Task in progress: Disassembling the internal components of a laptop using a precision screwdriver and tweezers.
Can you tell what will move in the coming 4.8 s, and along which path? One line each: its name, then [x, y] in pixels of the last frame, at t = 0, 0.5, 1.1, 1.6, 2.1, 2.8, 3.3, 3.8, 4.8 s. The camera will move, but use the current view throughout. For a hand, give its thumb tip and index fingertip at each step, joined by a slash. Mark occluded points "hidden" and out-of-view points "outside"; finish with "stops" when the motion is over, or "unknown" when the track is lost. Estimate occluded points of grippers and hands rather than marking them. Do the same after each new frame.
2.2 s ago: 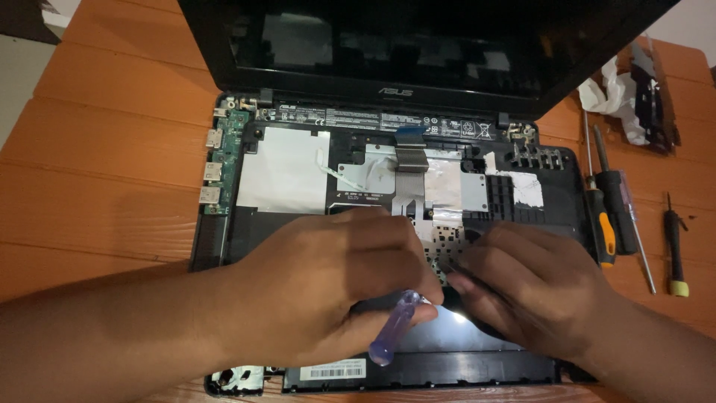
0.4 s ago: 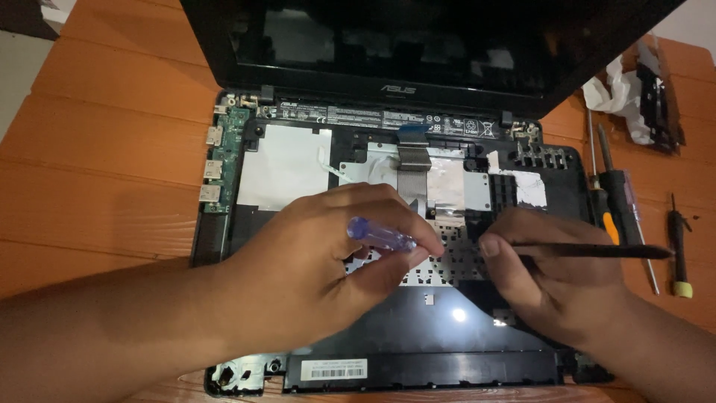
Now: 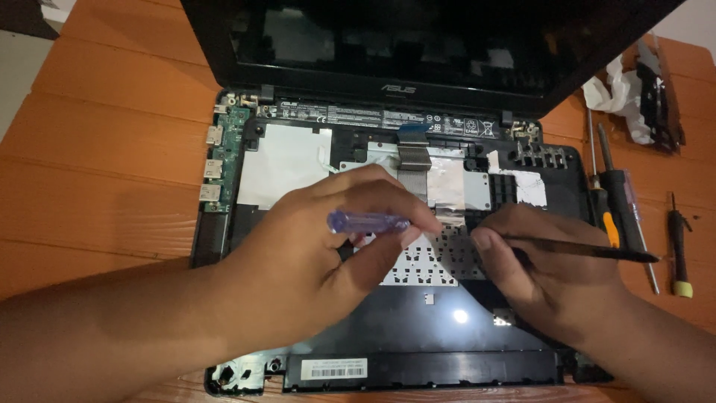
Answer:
purple-handled precision screwdriver: [398, 225] [367, 172] [363, 168] [364, 165] [352, 156] [353, 113] [346, 173] [317, 144] [310, 152]
metal tweezers: [565, 247] [583, 214] [602, 163] [595, 170] [593, 172] [588, 183] stops
left hand: [409, 232]/[434, 225] [395, 183]/[414, 192] [394, 180]/[409, 188] [392, 175]/[412, 179] [375, 163]/[409, 151] [346, 141]/[362, 139] [327, 180]/[313, 182] [305, 158]/[303, 141] [289, 161]/[297, 147]
right hand: [487, 235]/[483, 246] [512, 221]/[531, 255] [563, 173]/[584, 206] [536, 181]/[569, 215] [540, 177]/[570, 215] [541, 189]/[560, 215] [533, 188]/[565, 229] [533, 189]/[566, 231] [527, 189]/[553, 233]

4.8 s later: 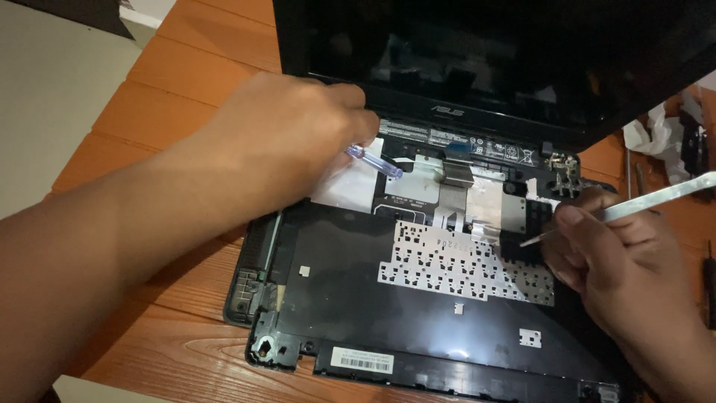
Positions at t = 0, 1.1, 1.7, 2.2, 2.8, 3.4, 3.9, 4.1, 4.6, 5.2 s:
purple-handled precision screwdriver: [359, 153] [362, 152] [359, 153] [358, 157] [364, 242] [422, 210] [417, 214] [410, 215] [410, 223] [411, 226]
metal tweezers: [621, 209] [619, 212] [619, 211] [621, 211] [612, 226] [608, 232] [587, 288] [574, 304] [571, 304] [567, 303]
left hand: [339, 159]/[348, 147] [353, 155]/[354, 144] [343, 162]/[350, 148] [341, 162]/[347, 145] [427, 234]/[441, 276] [456, 225]/[442, 222] [432, 225]/[432, 228] [422, 225]/[425, 231] [424, 233]/[425, 239] [421, 241]/[426, 244]
right hand: [562, 209]/[585, 252] [562, 210]/[581, 251] [559, 212]/[584, 255] [560, 212]/[581, 256] [545, 227]/[563, 262] [536, 229]/[549, 284] [506, 276]/[507, 298] [497, 286]/[505, 302] [484, 300]/[500, 313] [491, 290]/[495, 302]

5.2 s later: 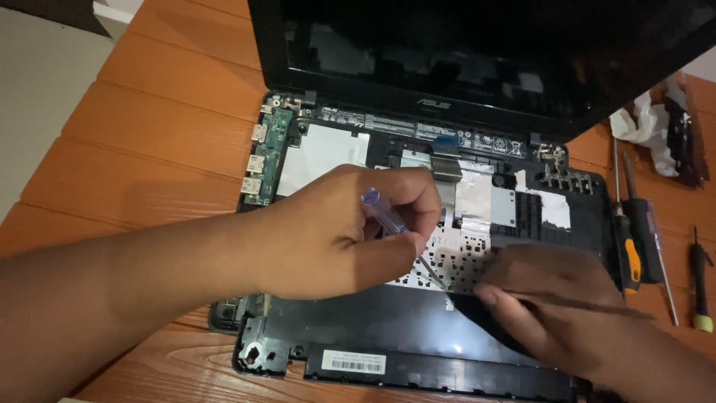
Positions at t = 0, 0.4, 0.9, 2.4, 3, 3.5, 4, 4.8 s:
purple-handled precision screwdriver: [399, 231] [395, 223] [394, 226] [398, 231] [403, 236] [418, 240] [418, 234] [414, 232]
metal tweezers: [559, 301] [574, 274] [573, 275] [586, 207] [585, 196] [582, 198] [568, 207] [578, 211]
left hand: [410, 247]/[416, 249] [406, 231]/[410, 243] [424, 228]/[412, 243] [436, 228]/[413, 248] [438, 232]/[419, 252] [447, 231]/[431, 249] [449, 228]/[427, 246] [446, 226]/[423, 245]
right hand: [483, 291]/[488, 302] [495, 275]/[493, 296] [494, 277]/[492, 293] [533, 211]/[525, 214] [540, 206]/[528, 186] [567, 195]/[522, 215] [528, 221]/[508, 202] [536, 219]/[515, 211]

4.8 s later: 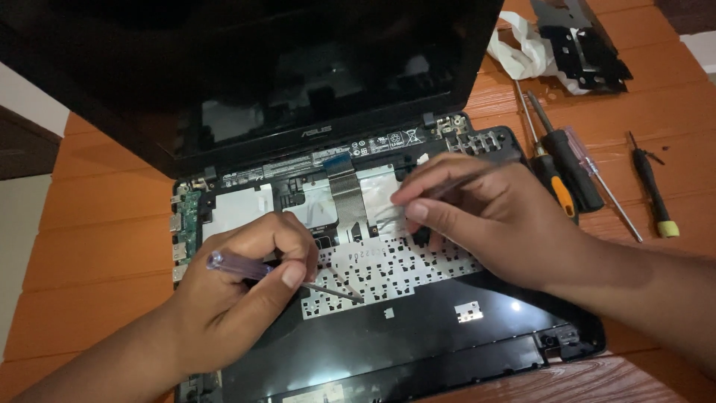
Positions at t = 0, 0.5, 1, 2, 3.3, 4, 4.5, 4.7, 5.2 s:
metal tweezers: [447, 187] [437, 175] [413, 188] [415, 203] [417, 221] [411, 258] [417, 228] [415, 245] [416, 232]
right hand: [412, 210]/[395, 208] [420, 210]/[397, 142] [413, 226]/[385, 169] [408, 234]/[388, 218] [404, 251]/[395, 243] [401, 276]/[392, 261] [404, 256]/[398, 252] [404, 268]/[400, 260] [405, 255]/[394, 254]

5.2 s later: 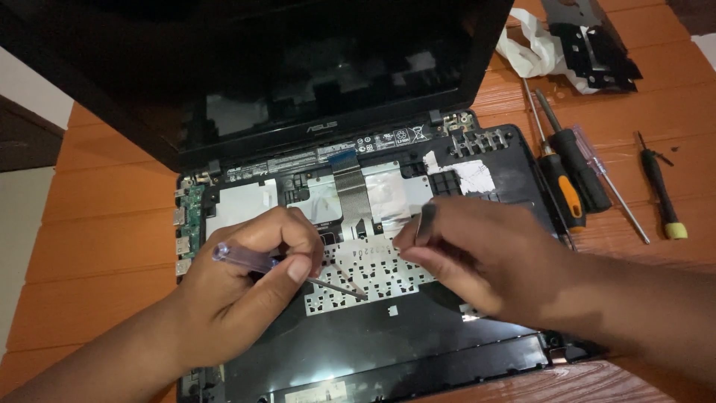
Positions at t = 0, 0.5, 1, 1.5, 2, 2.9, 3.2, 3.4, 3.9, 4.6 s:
purple-handled precision screwdriver: [280, 268] [279, 267] [280, 268] [280, 268] [314, 236] [321, 203] [324, 197] [320, 188] [299, 207] [295, 273]
metal tweezers: [424, 229] [423, 245] [416, 262] [422, 227] [426, 195] [444, 187] [449, 192] [438, 202] [535, 133] [508, 211]
left hand: [304, 253]/[308, 272] [304, 253]/[309, 273] [302, 254]/[309, 271] [304, 253]/[310, 274] [333, 228]/[328, 245] [337, 187]/[335, 208] [324, 169]/[332, 197] [320, 170]/[328, 190] [316, 215]/[319, 212] [302, 285]/[332, 277]
right hand: [412, 252]/[402, 252] [409, 268]/[408, 261] [411, 270]/[406, 267] [409, 255]/[396, 249] [409, 221]/[404, 213] [418, 206]/[411, 201] [419, 211]/[412, 206] [418, 214]/[416, 232] [479, 161]/[472, 159] [460, 232]/[459, 218]

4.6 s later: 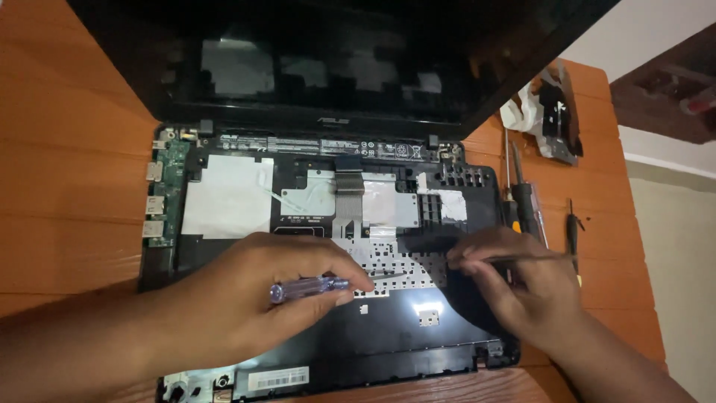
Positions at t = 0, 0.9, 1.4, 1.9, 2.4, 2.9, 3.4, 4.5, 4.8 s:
metal tweezers: [515, 259] [496, 306] [498, 308] [498, 301] [497, 298] [499, 296] [498, 301] [510, 297] [505, 332]
right hand: [467, 265]/[470, 254] [449, 294]/[455, 285] [447, 294]/[456, 282] [449, 294]/[454, 275] [448, 292]/[452, 276] [445, 292]/[455, 269] [444, 290]/[452, 274] [458, 289]/[467, 276] [474, 293]/[456, 282]

